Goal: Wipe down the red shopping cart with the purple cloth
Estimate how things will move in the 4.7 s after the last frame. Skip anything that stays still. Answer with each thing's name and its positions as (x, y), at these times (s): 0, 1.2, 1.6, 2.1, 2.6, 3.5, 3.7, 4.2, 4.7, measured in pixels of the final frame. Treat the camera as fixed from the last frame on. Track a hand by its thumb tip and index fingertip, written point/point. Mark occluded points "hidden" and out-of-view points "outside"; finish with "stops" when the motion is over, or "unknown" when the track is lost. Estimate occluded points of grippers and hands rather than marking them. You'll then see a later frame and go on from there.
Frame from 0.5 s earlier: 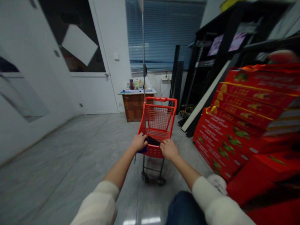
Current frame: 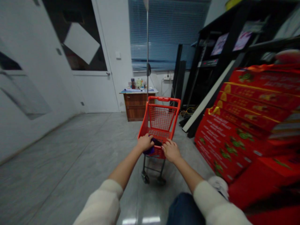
red shopping cart: (158, 131) (160, 132) (162, 133) (163, 133) (163, 133) (167, 132) stops
purple cloth: (149, 150) (148, 151) (152, 154) (139, 148) (145, 150) (153, 143) (152, 142) (158, 139) (155, 139)
left hand: (153, 141)/(153, 138) (151, 143)/(150, 140) (156, 146)/(155, 143) (144, 142)/(145, 140) (147, 140)/(146, 139) (153, 133)/(152, 133) (153, 133)/(152, 133) (158, 130)/(157, 130) (155, 130)/(154, 129)
right hand: (162, 146)/(162, 146) (160, 144)/(161, 141) (159, 145)/(160, 142) (160, 138)/(161, 136) (161, 136)/(162, 136) (161, 136)/(162, 134) (165, 134)/(164, 132) (169, 132)/(170, 133) (168, 134)/(167, 133)

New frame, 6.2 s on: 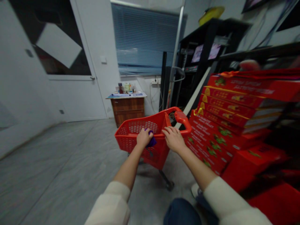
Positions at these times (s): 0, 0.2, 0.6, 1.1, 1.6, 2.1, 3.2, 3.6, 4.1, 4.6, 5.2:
purple cloth: (151, 141) (150, 140) (150, 139) (157, 139) (154, 136) (163, 136) (151, 136) (157, 137) (153, 138) (152, 138) (152, 136)
left hand: (151, 132)/(150, 131) (151, 131)/(149, 130) (151, 132)/(152, 130) (157, 131)/(157, 128) (155, 130)/(155, 127) (164, 129)/(164, 126) (153, 129)/(154, 127) (158, 129)/(157, 127) (153, 128)/(150, 127) (154, 129)/(151, 127) (156, 130)/(155, 126)
right hand: (166, 135)/(163, 130) (170, 133)/(171, 131) (172, 133)/(172, 132) (171, 133)/(172, 132) (172, 129)/(169, 126) (175, 129)/(173, 126) (171, 128)/(168, 122) (167, 131)/(167, 124) (171, 127)/(170, 121) (172, 126)/(168, 122) (173, 128)/(169, 123)

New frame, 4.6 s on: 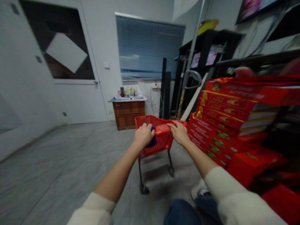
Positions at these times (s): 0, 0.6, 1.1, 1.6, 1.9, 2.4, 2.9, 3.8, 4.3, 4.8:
purple cloth: (152, 139) (152, 137) (157, 137) (159, 137) (152, 135) (153, 134) (151, 134) (153, 138) (155, 140) (151, 141)
left hand: (154, 131)/(151, 129) (156, 131)/(155, 128) (162, 131)/(162, 128) (165, 131)/(166, 128) (156, 128)/(155, 126) (154, 129)/(153, 127) (154, 127)/(152, 126) (156, 132)/(157, 130) (159, 134)/(159, 131) (154, 137)/(153, 134)
right hand: (171, 128)/(168, 125) (171, 131)/(168, 125) (171, 132)/(168, 128) (170, 133)/(168, 128) (168, 133)/(166, 129) (175, 133)/(173, 130) (172, 134)/(172, 132) (164, 136)/(169, 127) (161, 136)/(161, 129) (155, 138)/(153, 131)

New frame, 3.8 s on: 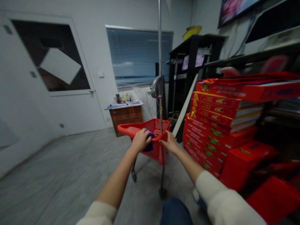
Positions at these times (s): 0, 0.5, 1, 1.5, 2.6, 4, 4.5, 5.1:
red shopping cart: (149, 139) (148, 140) (148, 141) (148, 142) (145, 147) (142, 146) (140, 147) (133, 155)
purple cloth: (149, 143) (151, 145) (146, 146) (140, 144) (139, 148) (148, 150) (146, 153) (136, 159)
left hand: (151, 136)/(152, 134) (154, 138)/(153, 135) (149, 142)/(148, 139) (144, 151)/(146, 150) (140, 139)/(138, 138) (149, 142)/(147, 141) (146, 144)/(145, 142) (139, 151)/(138, 148)
right hand: (160, 140)/(163, 130) (157, 140)/(157, 133) (151, 142)/(149, 136) (153, 148)/(146, 138) (159, 144)/(159, 146) (159, 148)/(160, 148) (155, 150)/(156, 150) (154, 160)/(154, 161)

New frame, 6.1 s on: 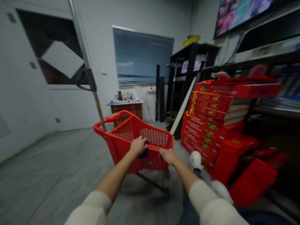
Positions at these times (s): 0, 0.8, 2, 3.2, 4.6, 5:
red shopping cart: (138, 145) (136, 147) (139, 143) (140, 141) (143, 138) (142, 139)
purple cloth: (144, 152) (141, 155) (136, 150) (138, 154) (139, 158) (141, 157)
left hand: (146, 144)/(145, 142) (142, 148)/(142, 146) (139, 143)/(139, 142) (141, 146)/(140, 145) (141, 148)/(140, 147) (140, 148)/(138, 148)

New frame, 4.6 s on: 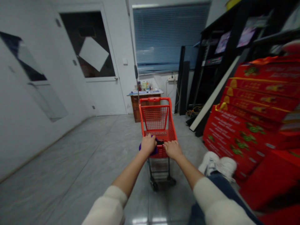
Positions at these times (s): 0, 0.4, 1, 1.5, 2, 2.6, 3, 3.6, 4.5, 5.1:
red shopping cart: (157, 131) (156, 132) (154, 132) (157, 132) (158, 132) (160, 133) (161, 134) (162, 134) (166, 136) (167, 137)
purple cloth: (152, 150) (153, 150) (153, 150) (153, 152) (152, 153) (153, 155) (143, 150) (148, 154) (142, 147) (147, 145)
left hand: (155, 140)/(154, 139) (153, 141)/(152, 140) (154, 141)/(152, 140) (153, 142)/(151, 141) (152, 142)/(151, 141) (153, 144)/(151, 142) (144, 144)/(144, 141) (148, 146)/(148, 143) (140, 140)/(139, 138) (146, 137)/(146, 134)
right hand: (163, 144)/(165, 146) (158, 146)/(160, 147) (163, 144)/(163, 145) (160, 147)/(160, 147) (162, 141)/(162, 138) (158, 144)/(158, 141) (158, 140)/(159, 139) (157, 140)/(160, 138) (165, 134)/(165, 134) (164, 135)/(164, 136)

